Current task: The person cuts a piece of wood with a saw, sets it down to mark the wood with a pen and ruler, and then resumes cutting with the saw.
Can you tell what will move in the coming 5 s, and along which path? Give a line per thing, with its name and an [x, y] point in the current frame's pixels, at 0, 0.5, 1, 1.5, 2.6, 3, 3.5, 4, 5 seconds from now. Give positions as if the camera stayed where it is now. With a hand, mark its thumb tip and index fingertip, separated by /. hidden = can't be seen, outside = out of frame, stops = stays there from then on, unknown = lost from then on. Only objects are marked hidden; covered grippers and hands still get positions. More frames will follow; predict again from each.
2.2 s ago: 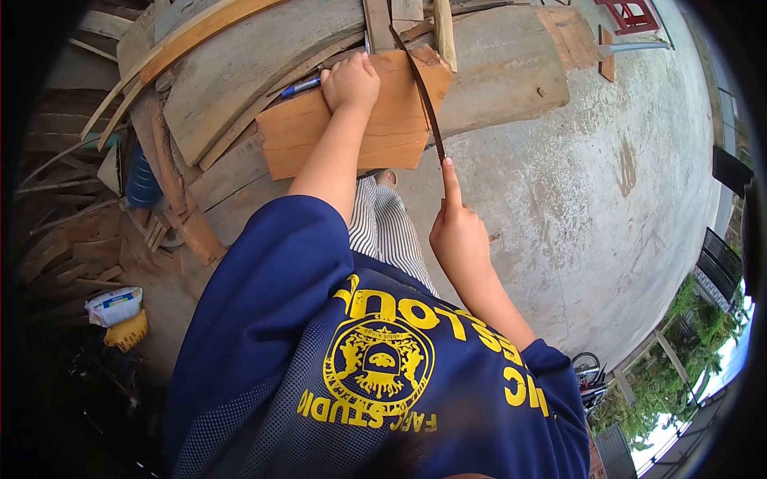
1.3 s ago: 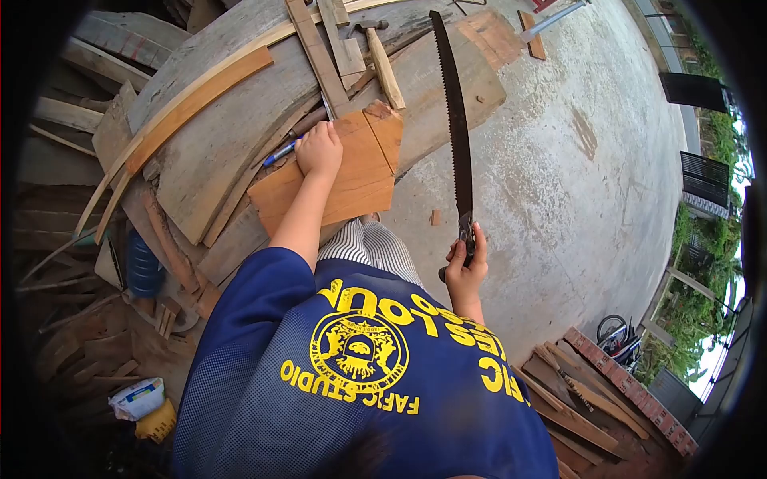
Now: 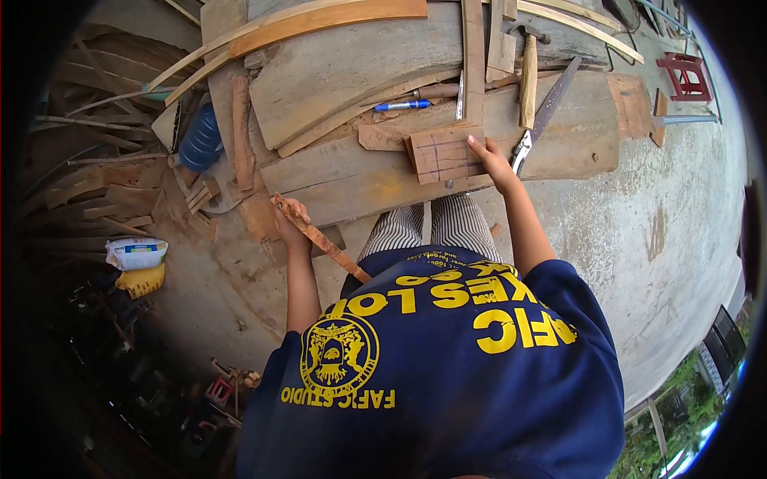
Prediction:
orange-brown wooden board: [321, 239] [316, 247] [323, 217] [380, 157] [390, 148] [389, 150] [389, 148] [394, 140] [405, 150]
wood block with grid marks: [446, 153] [409, 145] [395, 137] hidden hidden hidden hidden hidden hidden
left hand: [272, 202]/[293, 208] [270, 218]/[286, 218] [271, 177]/[289, 183] [387, 89]/[379, 113] [397, 93]/[389, 103] [400, 97]/[393, 94] [399, 100]/[394, 105] [400, 102]/[395, 106] [403, 110]/[399, 106]
right hand: [470, 140]/[475, 140] [423, 142]/[434, 143] [424, 142]/[430, 144] [448, 174]/[434, 171] [450, 88]/[449, 102] [448, 87]/[447, 103] [449, 93]/[448, 107] [448, 92]/[448, 108] [481, 102]/[476, 114]

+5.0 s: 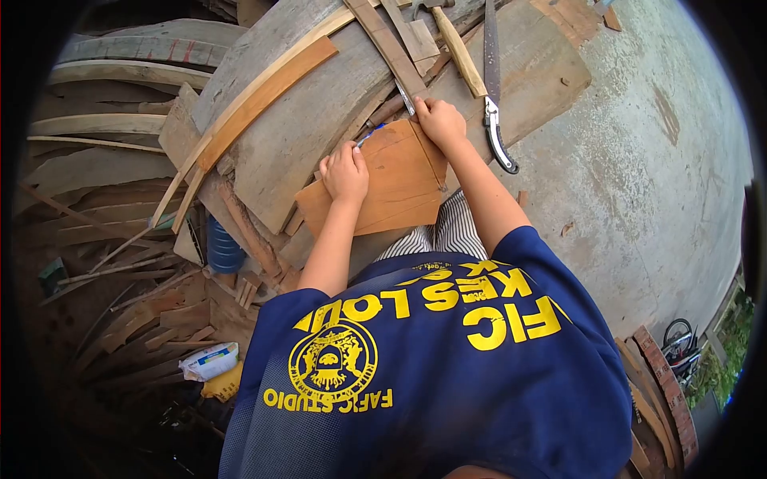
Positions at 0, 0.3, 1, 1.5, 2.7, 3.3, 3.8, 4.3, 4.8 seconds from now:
orange-brown wooden board: [381, 182] [387, 176] [390, 180] [389, 179] [391, 183] [392, 180] stops
curved pruning saw: [491, 86] [492, 85] [502, 93] [448, 184] [472, 216] [490, 237] [491, 232] [485, 227] [463, 198]
left hand: [359, 149]/[355, 147] [355, 148]/[356, 149] [380, 133]/[368, 117] [372, 121]/[372, 131] [377, 118]/[380, 132] [373, 115]/[376, 131] [375, 113]/[376, 128] stops
right hand: [421, 100]/[425, 113] [485, 110]/[503, 101] [500, 126]/[513, 115] [470, 245]/[478, 237] [486, 260]/[491, 255] [506, 288]/[512, 284] [510, 287]/[515, 281] [505, 270]/[508, 267] [481, 238]/[482, 234]

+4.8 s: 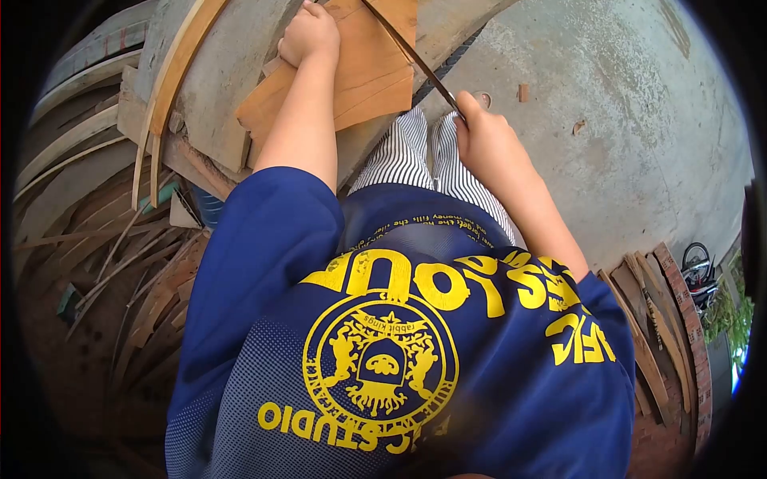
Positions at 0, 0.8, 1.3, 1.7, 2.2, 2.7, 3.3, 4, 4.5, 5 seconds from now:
orange-brown wooden board: [345, 74] [347, 76] [348, 79] [350, 75] [350, 59] [363, 70] [363, 70] [363, 70] [363, 70] [356, 70]
curved pruning saw: [431, 74] [475, 119] [462, 93] [437, 85] [422, 44] [434, 50] [451, 43] [426, 31] [420, 30] [417, 35]
pointed wood offcut: hidden hidden hidden hidden [260, 92] [260, 92] [276, 122] [239, 152] [224, 132] [224, 132]
left hand: [304, 4]/[312, 21] [306, 1]/[308, 22] [318, 1]/[318, 25] outside/[322, 22] [297, 3]/[310, 18] [270, 65]/[270, 61] [298, 127]/[279, 122] [248, 188]/[222, 174] [265, 95]/[264, 89] [305, 63]/[309, 63]
right hand: [463, 120]/[464, 114] [505, 177]/[507, 169] [493, 139]/[496, 131] [455, 128]/[460, 119] [453, 89]/[462, 88] [478, 106]/[484, 105] [477, 98]/[484, 95] [474, 88]/[482, 87] [470, 88]/[476, 87] [463, 101]/[470, 101]

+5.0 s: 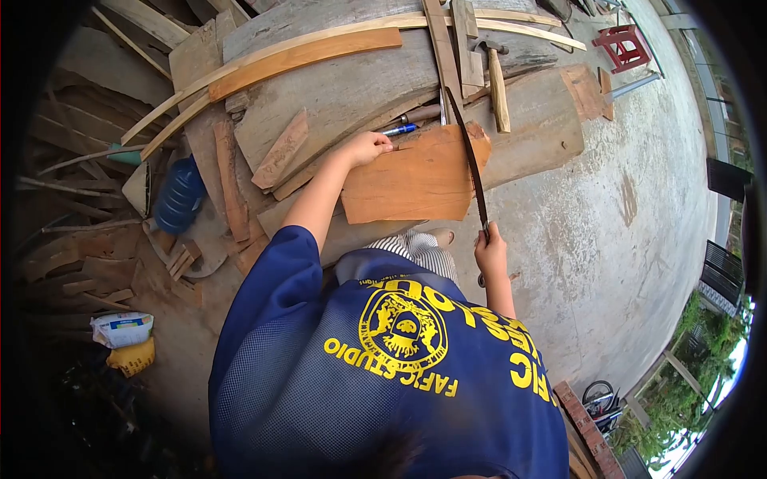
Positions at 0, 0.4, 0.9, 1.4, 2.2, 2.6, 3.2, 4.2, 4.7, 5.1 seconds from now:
orange-brown wooden board: [416, 176] [407, 179] [402, 190] [409, 188] [408, 185] [403, 184] [403, 182] [419, 180] stops
curved pruning saw: [476, 177] [467, 176] [468, 178] [477, 174] [474, 179] [470, 178] hidden [480, 214] [493, 227] [485, 214]
wood block with grid marks: [426, 146] [426, 146] [426, 146] [382, 158] [376, 151] [371, 150] [376, 147] hidden hidden hidden
left hand: [393, 149]/[390, 150] [379, 153]/[378, 154] [328, 190]/[344, 198] [383, 180]/[364, 156] [382, 179]/[369, 152] [375, 179]/[365, 150] [369, 180]/[362, 150] [439, 142]/[427, 127] stops
right hand: [482, 232]/[487, 233] [476, 233]/[481, 232] [481, 226]/[487, 225] [490, 223]/[494, 218] [487, 229]/[493, 226] [484, 229]/[491, 227] unknown

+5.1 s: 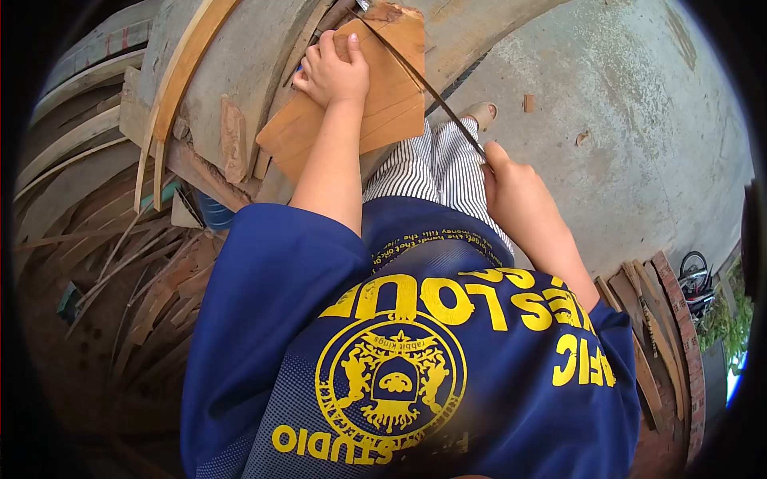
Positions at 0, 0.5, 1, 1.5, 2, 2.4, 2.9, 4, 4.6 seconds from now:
curved pruning saw: [449, 111] [460, 135] [472, 143] [466, 139] [462, 130] [466, 131] [441, 103] [421, 88] [450, 23]
left hand: [353, 41]/[329, 35] [351, 34]/[330, 30] [342, 32]/[336, 31] [342, 28]/[337, 32] [342, 26]/[337, 31] [346, 30]/[341, 28] [345, 29]/[342, 28] [336, 40]/[331, 41] [332, 40]/[327, 42]
right hand: [492, 170]/[491, 164] [509, 204]/[510, 196] [517, 217]/[521, 211] [502, 205]/[509, 203] [496, 188]/[497, 181] [512, 194]/[515, 182] [469, 145]/[475, 140] [459, 142]/[466, 139] [473, 57]/[484, 44]

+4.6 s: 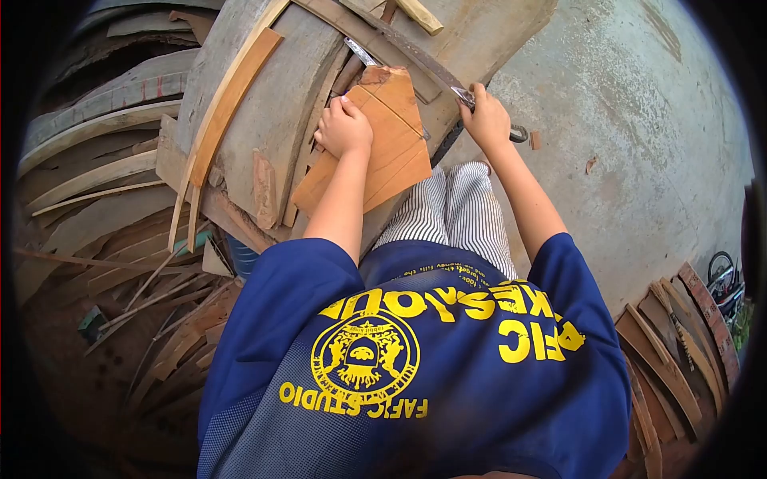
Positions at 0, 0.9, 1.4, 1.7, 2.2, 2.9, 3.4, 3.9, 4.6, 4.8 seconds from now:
orange-brown wooden board: [374, 144] [375, 149] [336, 198] [343, 200] [374, 198] [333, 200] [328, 197] [346, 205] [315, 208] [309, 191]
curved pruning saw: [441, 74] [416, 44] stops
thin metal ruler-like blade: [361, 53] [361, 53] [361, 53] [361, 53] [361, 53] [387, 84] [411, 109] [322, 137] [450, 167] [518, 173]
left hand: [344, 100]/[340, 102] [345, 102]/[334, 103] [346, 221]/[312, 154] [353, 222]/[325, 152] [393, 218]/[372, 140] [320, 200]/[288, 146] [310, 200]/[286, 142] [309, 225]/[301, 155] [264, 224]/[257, 164] [260, 180]/[259, 143]
right hand: [464, 102]/[471, 89] [424, 151]/[416, 158] [375, 158]/[354, 159] [387, 170]/[387, 163] [405, 167]/[414, 133] [419, 126]/[425, 112] [447, 184]/[446, 176] [436, 182]/[430, 172] [522, 210]/[520, 199] [543, 231]/[544, 222]

